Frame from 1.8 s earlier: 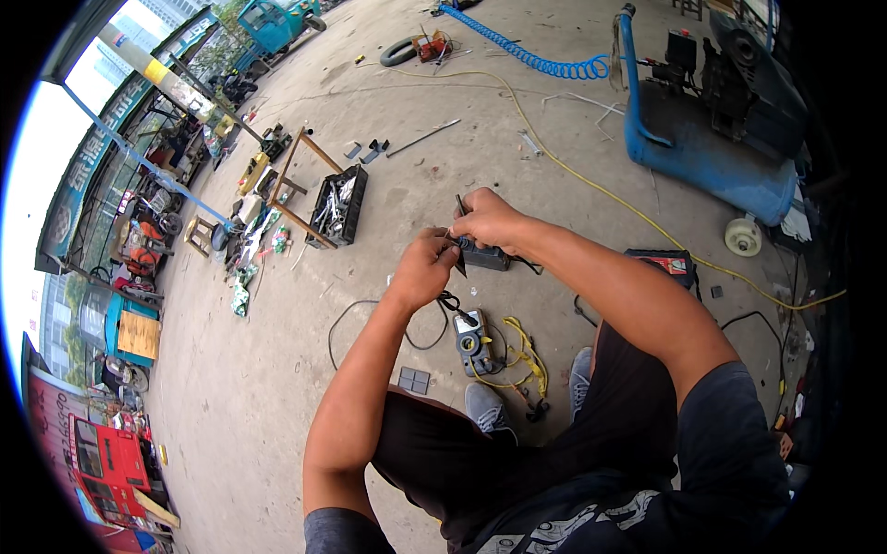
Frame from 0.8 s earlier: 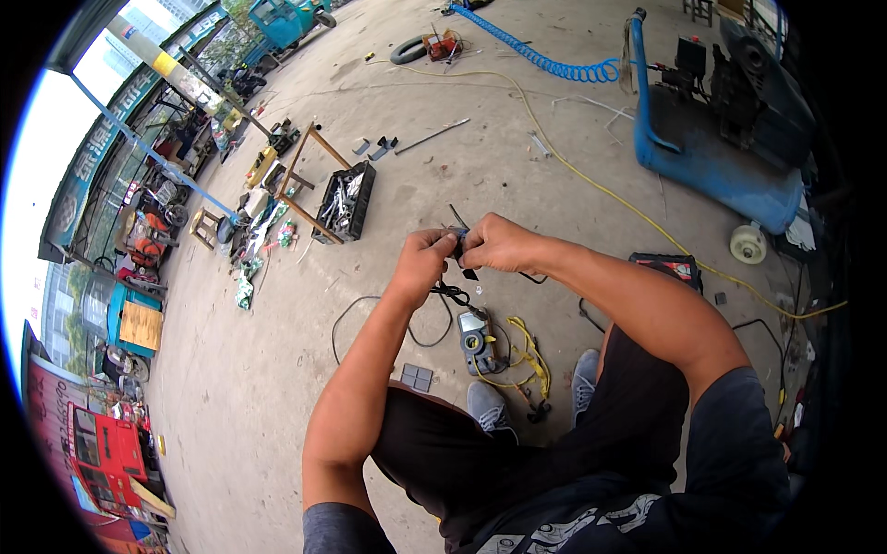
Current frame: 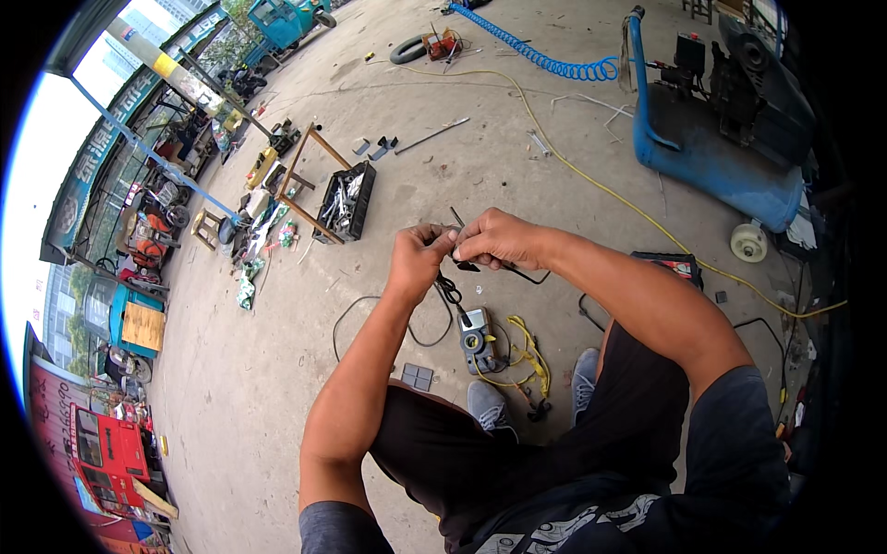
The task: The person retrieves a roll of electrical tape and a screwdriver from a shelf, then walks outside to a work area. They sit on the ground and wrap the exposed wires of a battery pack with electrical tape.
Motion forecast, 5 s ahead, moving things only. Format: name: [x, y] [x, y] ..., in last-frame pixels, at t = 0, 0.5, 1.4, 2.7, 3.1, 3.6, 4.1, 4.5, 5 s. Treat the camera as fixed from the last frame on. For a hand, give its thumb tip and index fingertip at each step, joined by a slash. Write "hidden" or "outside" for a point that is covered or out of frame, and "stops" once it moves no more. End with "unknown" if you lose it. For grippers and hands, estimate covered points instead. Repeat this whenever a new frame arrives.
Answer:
black spliced charger cable with plug: [445, 284] [447, 275] [445, 272] [444, 280] [443, 281] [436, 296] [438, 296] [431, 305] [437, 296]
strip of black electrical tape: [464, 265] [459, 236] [443, 222] [451, 225] [450, 227] stops
left hand: [453, 234]/[454, 240] [456, 248]/[460, 232] [440, 228]/[448, 226] [450, 230]/[444, 217] [448, 235]/[442, 223] [449, 241]/[445, 237] [449, 246]/[444, 243] stops
right hand: [459, 257]/[470, 258] [454, 218]/[465, 233] [458, 221]/[467, 227] [463, 227]/[468, 228] [461, 225]/[464, 228] [459, 226]/[464, 237] [455, 230]/[457, 235] [458, 233]/[464, 240] [459, 227]/[459, 226]

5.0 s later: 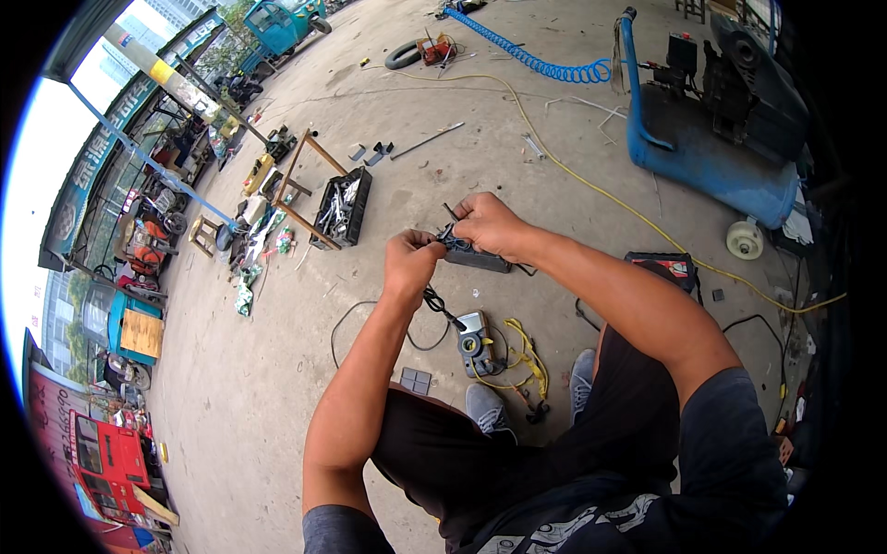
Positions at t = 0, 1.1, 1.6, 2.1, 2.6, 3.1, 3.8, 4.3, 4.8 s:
strip of black electrical tape: [443, 235] [444, 241] [441, 238] [445, 240] [442, 267] [448, 240] [443, 245] [464, 265] [446, 256]
left hand: [443, 249]/[438, 247] [453, 256]/[444, 260] [450, 241]/[445, 253] [455, 256]/[442, 256] [453, 231]/[447, 237] [457, 239]/[458, 250] [460, 244]/[446, 246] [464, 244]/[463, 254] [439, 231]/[440, 236]
right hand: [455, 230]/[455, 229] [448, 236]/[448, 227] [451, 229]/[451, 219] [450, 233]/[453, 222] [464, 219]/[468, 212] [464, 217]/[469, 213] [468, 216]/[473, 208] [466, 218]/[470, 217] [459, 251]/[463, 245]

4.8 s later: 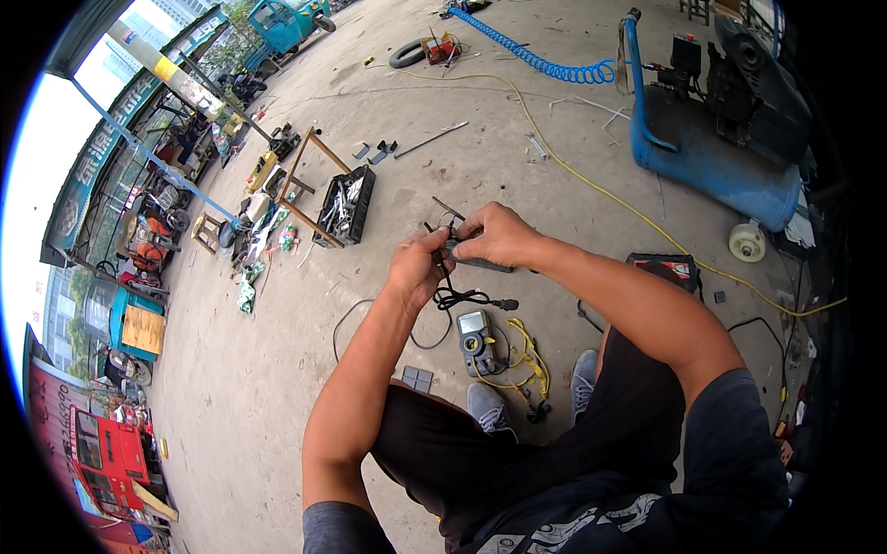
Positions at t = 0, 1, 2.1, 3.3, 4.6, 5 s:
black spliced charger cable with plug: [448, 295] [442, 291] [441, 275] [447, 280] [455, 250] [460, 256]
strip of black electrical tape: [449, 255] [455, 256] [448, 241] [455, 233] [458, 233] [467, 246]
left hand: [442, 230]/[444, 235] [445, 229]/[448, 236] [443, 244]/[440, 223] [448, 232]/[452, 237] [463, 258]/[462, 243] [472, 265]/[473, 255]
right hand: [462, 249]/[466, 244] [456, 251]/[464, 255] [456, 232]/[462, 236] [461, 222]/[465, 222] [468, 224]/[471, 226] [469, 227]/[472, 224]

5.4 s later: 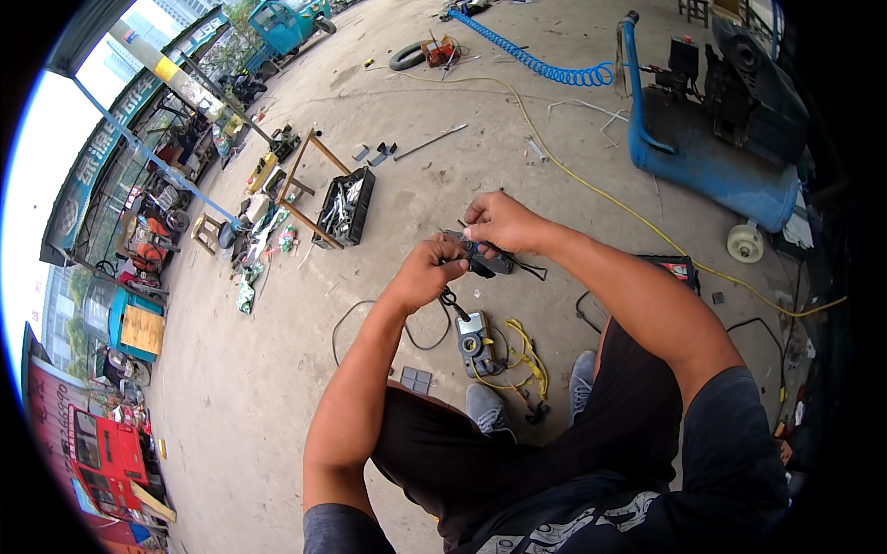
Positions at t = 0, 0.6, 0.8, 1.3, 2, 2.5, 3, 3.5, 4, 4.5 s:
black spliced charger cable with plug: [446, 295] [436, 294] [439, 293] [438, 288] [443, 285] [441, 287] [434, 299] [431, 303] [434, 301] [458, 244]
strip of black electrical tape: [480, 267] [457, 255] [457, 256] [456, 243] [455, 223] [454, 224] [448, 235] [453, 234] [455, 233] [458, 226]
left hand: [467, 266]/[468, 266] [452, 253]/[454, 254] [449, 252]/[452, 253] [448, 249]/[453, 243] [449, 240]/[451, 245] [448, 236]/[451, 241] [454, 249]/[446, 259] [449, 243]/[442, 254] [454, 249]/[444, 235] [450, 248]/[453, 234]
right hand: [464, 231]/[469, 228] [465, 258]/[474, 265] [463, 260]/[474, 265] [461, 238]/[476, 235] [469, 205]/[478, 208] [459, 238]/[464, 245] [456, 240]/[468, 251] [457, 237]/[467, 247] [462, 228]/[472, 239] [467, 228]/[480, 237]

